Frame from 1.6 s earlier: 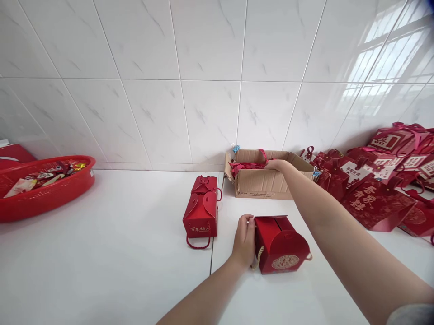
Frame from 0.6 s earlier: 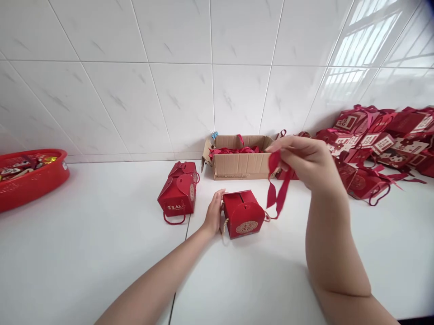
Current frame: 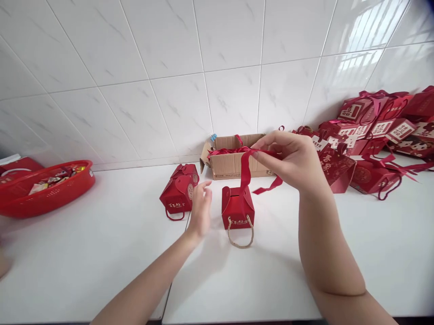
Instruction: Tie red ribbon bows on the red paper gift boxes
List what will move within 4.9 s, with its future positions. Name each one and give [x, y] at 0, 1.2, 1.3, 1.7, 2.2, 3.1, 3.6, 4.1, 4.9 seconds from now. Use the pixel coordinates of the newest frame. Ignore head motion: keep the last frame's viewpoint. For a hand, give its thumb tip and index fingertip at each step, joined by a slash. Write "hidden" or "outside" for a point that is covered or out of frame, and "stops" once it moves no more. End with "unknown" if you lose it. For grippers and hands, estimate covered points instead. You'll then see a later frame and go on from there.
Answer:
red satin ribbon: [247, 170] [256, 186] [264, 187] [282, 193] [278, 195] [260, 209] [243, 184] [246, 201] [247, 202]
left hand: [212, 189]/[214, 184] [240, 177]/[240, 184] [240, 177]/[240, 182] [242, 193]/[240, 187] [245, 198]/[243, 192] [238, 182]/[241, 186] [232, 183]/[221, 180] [216, 199]/[209, 204] [217, 181]/[212, 190]
right hand: [254, 154]/[256, 155] [244, 179]/[236, 180] [245, 180]/[244, 183] [259, 174]/[273, 183] [263, 186]/[270, 190] [245, 177]/[244, 178] [235, 159]/[237, 168] [228, 189]/[235, 197] [225, 195]/[231, 197]

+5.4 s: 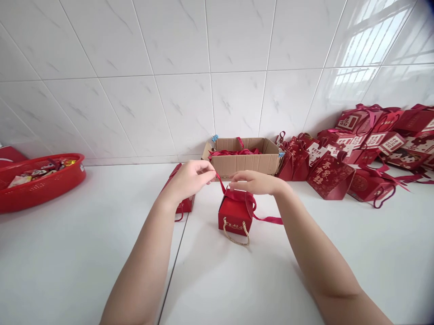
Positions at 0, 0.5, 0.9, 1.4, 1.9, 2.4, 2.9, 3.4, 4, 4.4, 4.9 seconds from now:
red gift box with gold rope handle: [236, 213] [233, 213] [233, 213] [233, 213] [233, 213] [233, 213] [233, 213] [239, 211] [246, 233] [245, 225] [247, 222]
red satin ribbon: [245, 198] [234, 196] [224, 194] [228, 194] [231, 196] [233, 193] [233, 190] [238, 191] [230, 176] [231, 171] [246, 171]
left hand: [215, 174]/[214, 182] [188, 149]/[190, 154] [172, 140]/[174, 143] [166, 137]/[164, 140] [174, 140]/[171, 138] [193, 140]/[191, 131] [209, 136]/[207, 130] [218, 140]/[213, 121] [227, 144]/[225, 125] [230, 143]/[230, 125] [250, 152]/[257, 128]
right hand: [231, 187]/[235, 192] [256, 207]/[250, 194] [252, 211]/[239, 193] [257, 185]/[263, 186] [260, 174]/[255, 169] [252, 151]/[254, 151] [253, 149]/[250, 148] [269, 132]/[267, 138] [286, 126]/[273, 145] [286, 126]/[269, 145] [274, 131]/[265, 151]

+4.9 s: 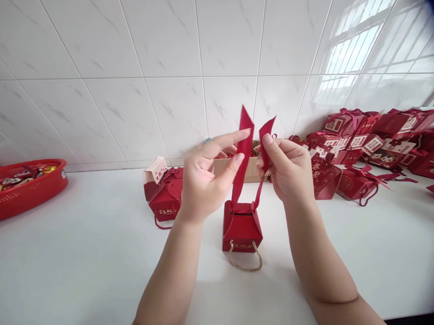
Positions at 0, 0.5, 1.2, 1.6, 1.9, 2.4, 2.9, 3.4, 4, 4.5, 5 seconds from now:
red satin ribbon: [239, 177] [262, 165] [260, 166] [252, 168] [254, 166] [249, 165] [250, 176] [242, 201] [244, 202] stops
left hand: [244, 157]/[250, 134] [252, 161]/[267, 141] [244, 165]/[249, 139] [237, 179]/[245, 160] [244, 158]/[249, 169] [242, 145]/[252, 147] [226, 164]/[226, 165] [196, 192]/[194, 192] [195, 198]/[193, 199] stops
right hand: [267, 137]/[258, 156] [261, 144]/[260, 177] [258, 143]/[243, 154] [253, 152]/[248, 166] [258, 155]/[249, 163] [258, 155]/[242, 157] [282, 172]/[271, 179] [294, 185]/[292, 193] [293, 186]/[298, 194] [295, 187]/[301, 193] [299, 187]/[305, 193]

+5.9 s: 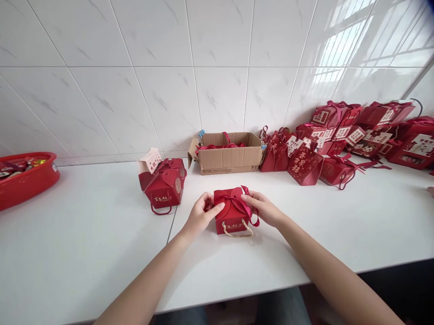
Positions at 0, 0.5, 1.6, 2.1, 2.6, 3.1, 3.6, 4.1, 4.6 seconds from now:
left hand: [225, 203]/[214, 206] [225, 205]/[217, 210] [217, 198]/[219, 207] [216, 198]/[210, 209] [214, 197]/[208, 207] [199, 200]/[193, 187] [218, 199]/[214, 207] [215, 197]/[201, 211] [214, 197]/[216, 208]
right hand: [242, 197]/[240, 202] [239, 199]/[245, 206] [264, 180]/[273, 190] [269, 179]/[279, 188] [271, 180]/[282, 187] [263, 182]/[268, 177] [244, 198]/[250, 203] [248, 208]/[258, 216] [258, 200]/[268, 210]

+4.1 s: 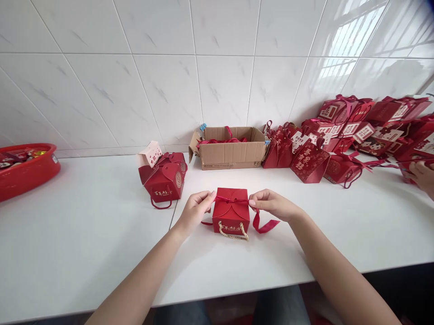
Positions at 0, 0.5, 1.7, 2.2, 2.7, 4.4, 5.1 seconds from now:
red gift box with gold rope handle: [231, 212] [235, 213] [245, 218] [246, 220] [245, 220] [225, 213] [225, 217]
red satin ribbon: [233, 201] [236, 200] [246, 193] [246, 194] [245, 196] [221, 187] [226, 192]
left hand: [216, 192]/[201, 207] [215, 192]/[216, 204] [254, 182]/[252, 187] [250, 184]/[249, 186] [236, 189]/[228, 183] unknown
right hand: [249, 204]/[260, 213] [261, 197]/[270, 207] [251, 190]/[247, 190] [252, 195]/[241, 194] [247, 198]/[244, 203] [221, 191]/[226, 181] [223, 195]/[228, 188]

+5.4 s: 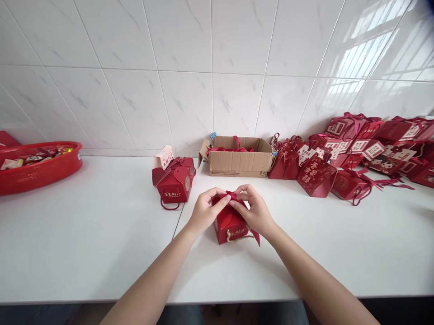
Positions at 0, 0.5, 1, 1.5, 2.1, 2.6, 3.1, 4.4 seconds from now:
red satin ribbon: [231, 197] [230, 198] [230, 198] [230, 202] [230, 201] [236, 210] [236, 209] [237, 214]
left hand: [230, 196]/[229, 201] [232, 204]/[231, 198] [229, 204]/[231, 198] [225, 203]/[225, 193] [228, 206]/[227, 207] [229, 214]/[227, 217] [225, 209]/[225, 211] [228, 213]/[233, 216]
right hand: [231, 200]/[237, 197] [233, 200]/[235, 199] [232, 208]/[230, 201] [233, 204]/[234, 203] [233, 202]/[236, 203] [247, 199]/[244, 198] [245, 204]/[240, 202] [250, 210]/[237, 212]

